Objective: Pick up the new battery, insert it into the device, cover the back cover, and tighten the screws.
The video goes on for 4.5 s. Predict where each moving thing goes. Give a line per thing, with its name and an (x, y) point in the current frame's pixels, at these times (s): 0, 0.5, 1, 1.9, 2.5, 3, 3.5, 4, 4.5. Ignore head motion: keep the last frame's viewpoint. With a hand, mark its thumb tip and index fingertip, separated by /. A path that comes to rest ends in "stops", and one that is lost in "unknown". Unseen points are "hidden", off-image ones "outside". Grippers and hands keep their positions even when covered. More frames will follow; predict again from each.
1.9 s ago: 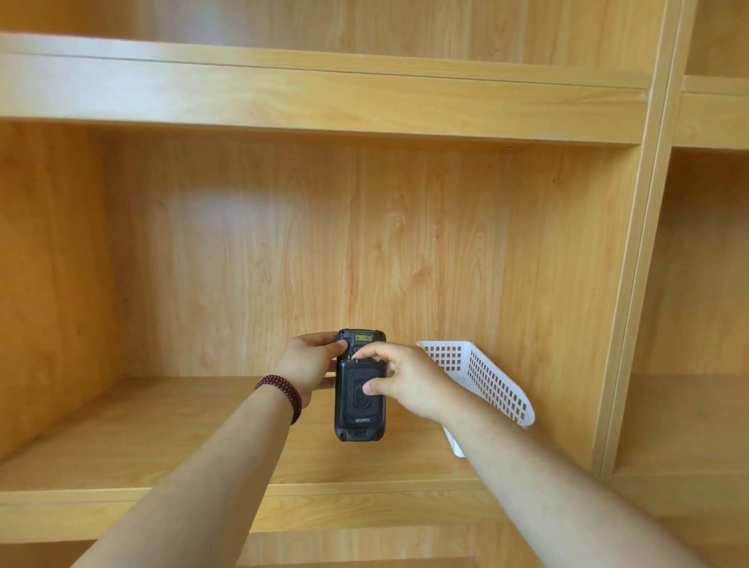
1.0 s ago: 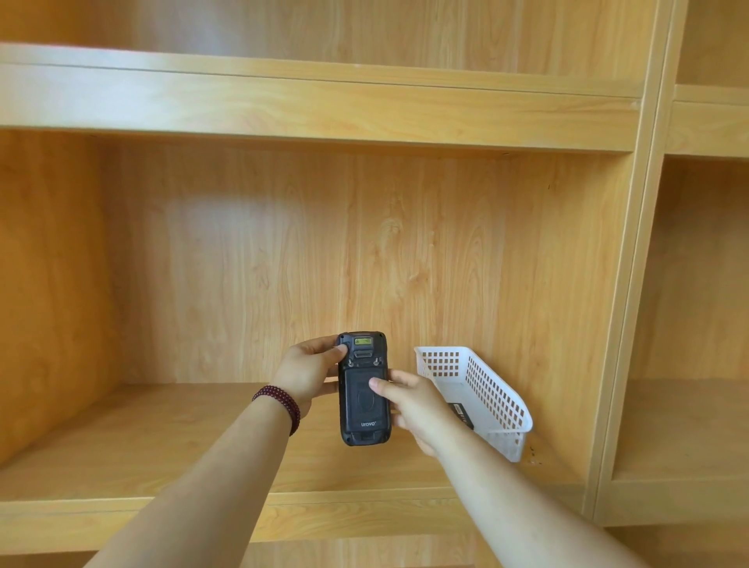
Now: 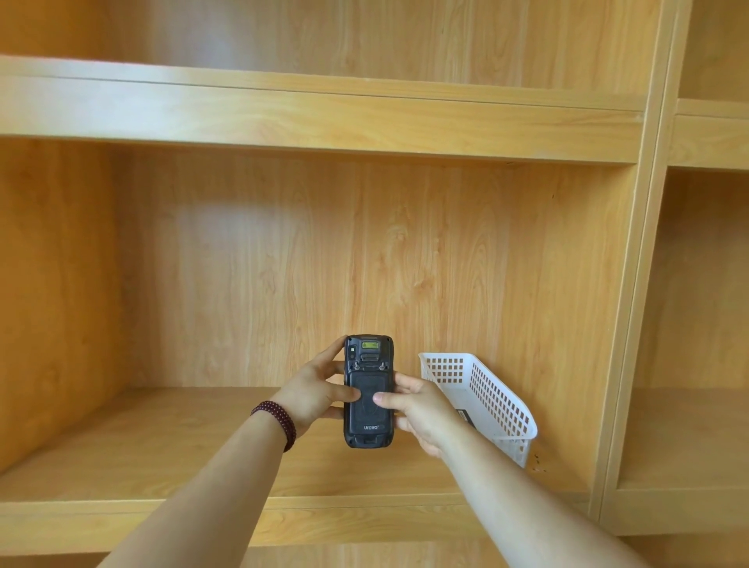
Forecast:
left hand: (360, 396)/(354, 337) (357, 368)/(355, 339) (360, 380)/(357, 331) (361, 385)/(358, 337) (360, 380)/(355, 332) (359, 384)/(353, 335) stops
right hand: (370, 401)/(367, 379) (374, 392)/(367, 377) (371, 384)/(376, 358) (373, 390)/(384, 368) (383, 377)/(380, 346) (384, 377)/(384, 361) (385, 379)/(386, 368) (383, 376)/(380, 348) (386, 376)/(385, 360)

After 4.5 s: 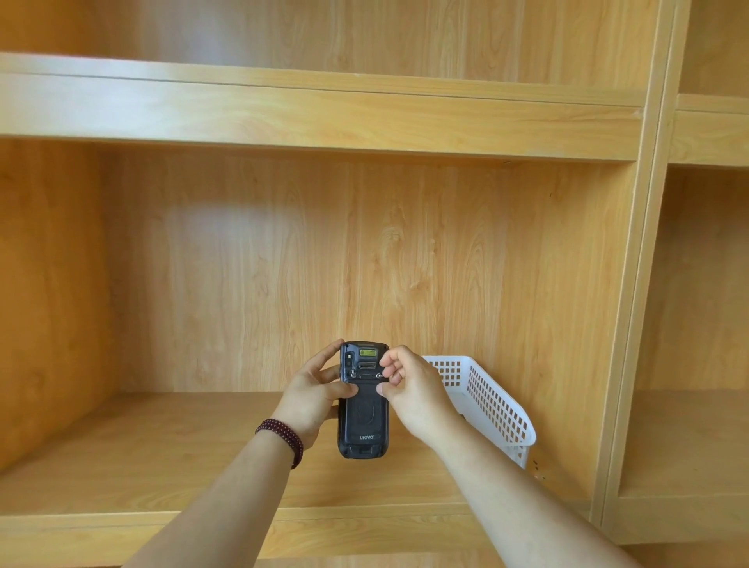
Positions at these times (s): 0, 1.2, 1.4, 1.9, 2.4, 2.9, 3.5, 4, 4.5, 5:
black handheld scanner device: (364, 399) (357, 390) (357, 392) (361, 392) (363, 386) stops
left hand: (355, 392)/(348, 342) (344, 380)/(341, 366) (345, 382)/(340, 368) (348, 382)/(344, 369) (351, 376)/(336, 385) (351, 374)/(345, 366) (349, 364)/(351, 367) (362, 395)/(356, 366) (354, 406)/(351, 359) (353, 386)/(349, 377)
right hand: (380, 381)/(378, 365) (358, 391)/(354, 379) (357, 392)/(353, 382) (362, 392)/(358, 382) (364, 384)/(360, 377) (366, 384)/(361, 374) (368, 366)/(358, 372) (372, 364)/(362, 370) (368, 398)/(359, 376) (371, 374)/(362, 374)

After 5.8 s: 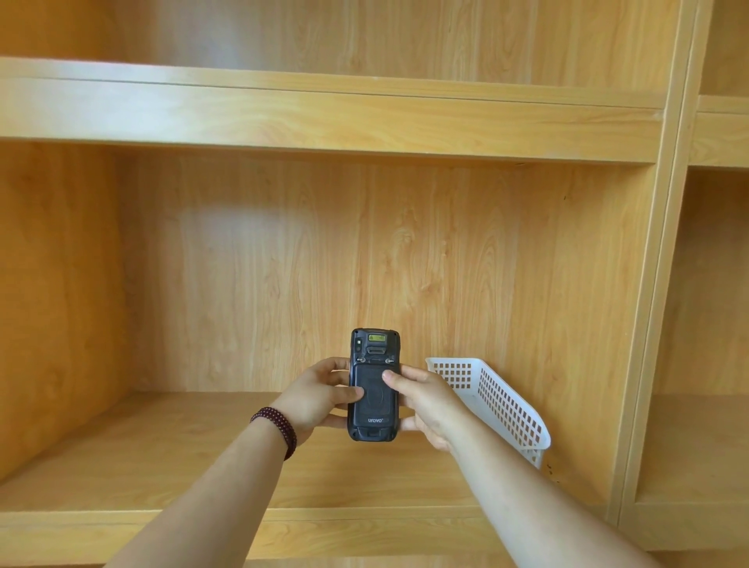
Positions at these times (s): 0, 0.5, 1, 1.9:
black handheld scanner device: (373, 384) (371, 395) (374, 414) (371, 437)
left hand: (363, 392)/(363, 373) (362, 397)/(363, 383) (364, 414)/(359, 414) (364, 430)/(351, 439)
right hand: (380, 377)/(372, 371) (379, 398)/(374, 381) (385, 405)/(387, 404) (373, 428)/(388, 436)

